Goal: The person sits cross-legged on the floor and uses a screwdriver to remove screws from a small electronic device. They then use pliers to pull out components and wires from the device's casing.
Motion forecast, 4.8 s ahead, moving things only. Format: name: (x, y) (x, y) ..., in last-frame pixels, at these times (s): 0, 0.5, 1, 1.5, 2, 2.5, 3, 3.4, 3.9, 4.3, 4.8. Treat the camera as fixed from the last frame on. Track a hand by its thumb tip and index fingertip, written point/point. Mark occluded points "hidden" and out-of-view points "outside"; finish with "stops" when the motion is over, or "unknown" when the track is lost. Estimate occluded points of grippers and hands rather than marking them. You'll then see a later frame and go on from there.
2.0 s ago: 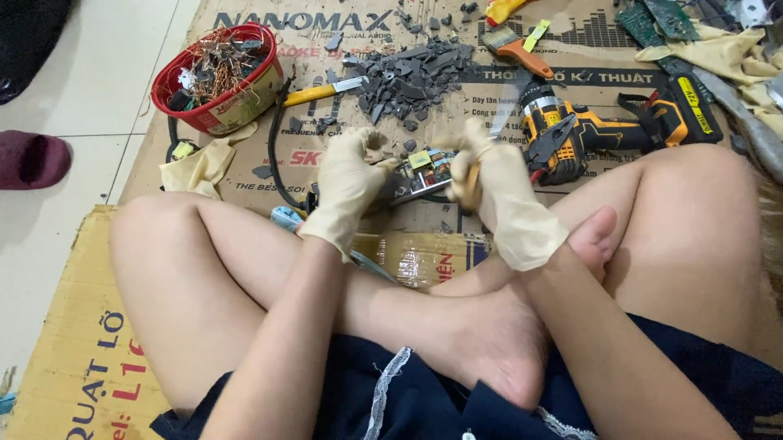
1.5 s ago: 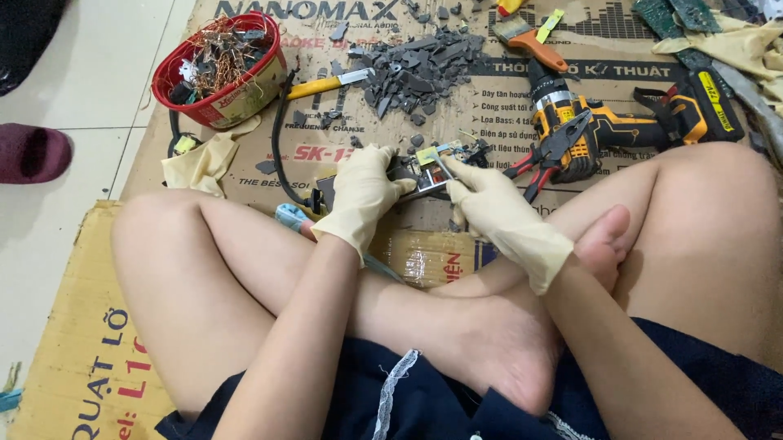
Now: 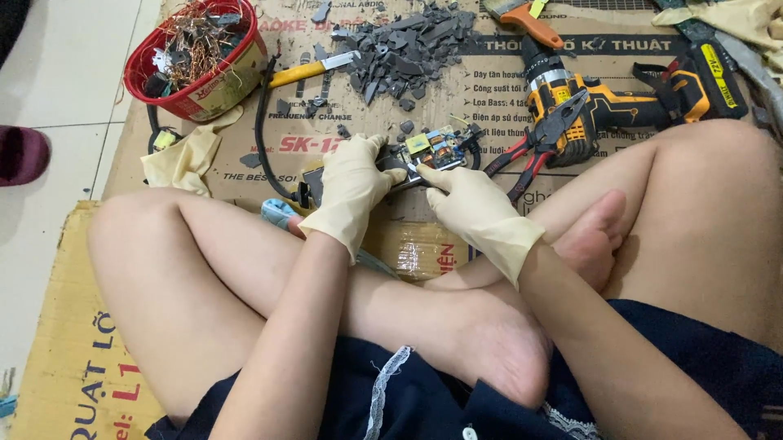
flathead screwdriver with amber handle: (431, 183) (430, 182) (445, 164) (434, 190) (434, 190) (423, 178) (435, 185) (429, 182) (447, 149) (436, 195) (450, 205)
left hand: (397, 177)/(385, 144) (394, 177)/(381, 144) (402, 180)/(377, 142) (403, 194)/(381, 150) (403, 196)/(380, 158) (405, 198)/(380, 157) (404, 197)/(380, 158) (404, 197)/(381, 159) (404, 198)/(382, 158) (408, 206)/(387, 157) (408, 212)/(389, 161)
right hand: (430, 193)/(419, 168) (429, 194)/(417, 171) (440, 174)/(432, 148) (436, 200)/(425, 181) (437, 207)/(427, 191) (421, 184)/(415, 173) (445, 189)/(439, 174) (428, 193)/(423, 172) (443, 158)/(440, 131) (433, 205)/(430, 187) (455, 208)/(455, 197)

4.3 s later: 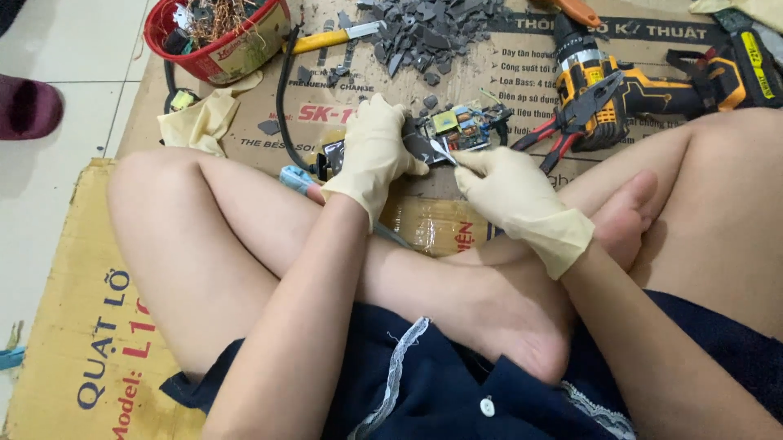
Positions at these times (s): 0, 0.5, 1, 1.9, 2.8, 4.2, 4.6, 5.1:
flathead screwdriver with amber handle: (456, 164) (468, 176) (473, 177) (460, 161) (448, 161) (479, 169) (472, 164) (464, 170)
black electronic device with exposed circuit board: (414, 142) (417, 147) (416, 152) (420, 151) (420, 150) (419, 143) (424, 144) (435, 154)
right hand: (454, 173)/(449, 157) (474, 179)/(473, 169) (480, 172)/(472, 169) (458, 182)/(459, 192) (445, 162)/(444, 165) (476, 158)/(473, 190) (463, 147)/(480, 176) (456, 158)/(463, 178)

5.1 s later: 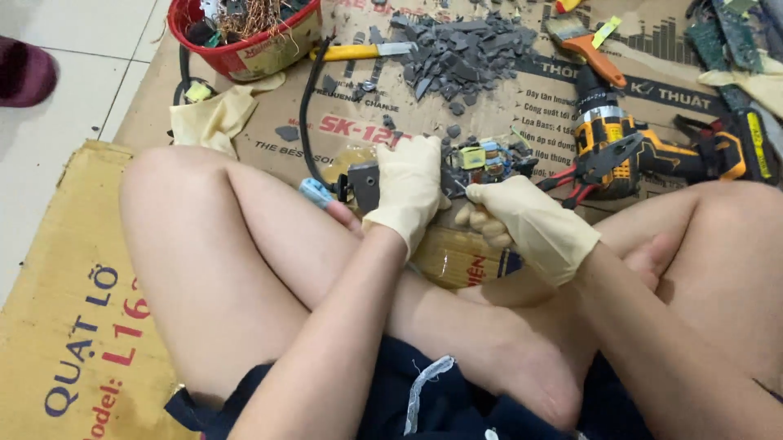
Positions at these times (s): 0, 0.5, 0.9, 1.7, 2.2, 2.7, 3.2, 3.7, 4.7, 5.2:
flathead screwdriver with amber handle: (475, 197) (488, 170) (483, 174) (466, 159) (513, 168) (494, 165) (482, 132) (470, 123) (518, 132) (511, 169)
left hand: (426, 198)/(419, 147) (433, 195)/(429, 151) (433, 200)/(428, 147) (431, 200)/(430, 149) (443, 194)/(430, 151) (441, 192)/(433, 155) (440, 191)/(433, 153) (442, 192)/(434, 153) (441, 187)/(435, 153) (441, 195)/(432, 157)
right hand: (468, 184)/(473, 204) (490, 174)/(473, 199) (467, 180)/(469, 179) (459, 171)/(464, 177) (510, 176)/(508, 156) (492, 180)/(492, 160) (485, 147)/(496, 155) (482, 141)/(486, 148) (513, 130)/(520, 152) (516, 179)/(506, 166)

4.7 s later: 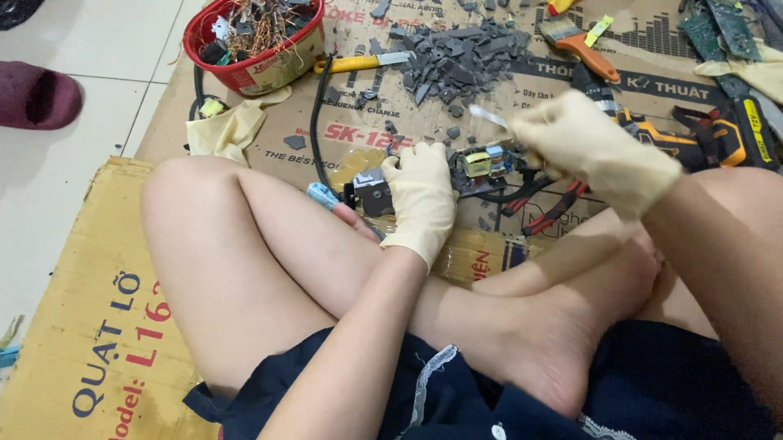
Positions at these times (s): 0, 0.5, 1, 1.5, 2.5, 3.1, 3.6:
flathead screwdriver with amber handle: (514, 127) (511, 164) (492, 173) (510, 180) (518, 163) (505, 144) (532, 177)
left hand: (446, 188)/(438, 156) (446, 197)/(435, 160) (445, 191)/(438, 160) (447, 202)/(441, 166) (445, 203)/(440, 168) (451, 205)/(445, 170) (440, 176)/(423, 158)
right hand: (510, 125)/(518, 146) (517, 173)/(507, 163) (488, 188)/(484, 166) (520, 189)/(513, 177) (530, 171)/(518, 162) (507, 168)/(504, 142) (527, 189)/(526, 192)

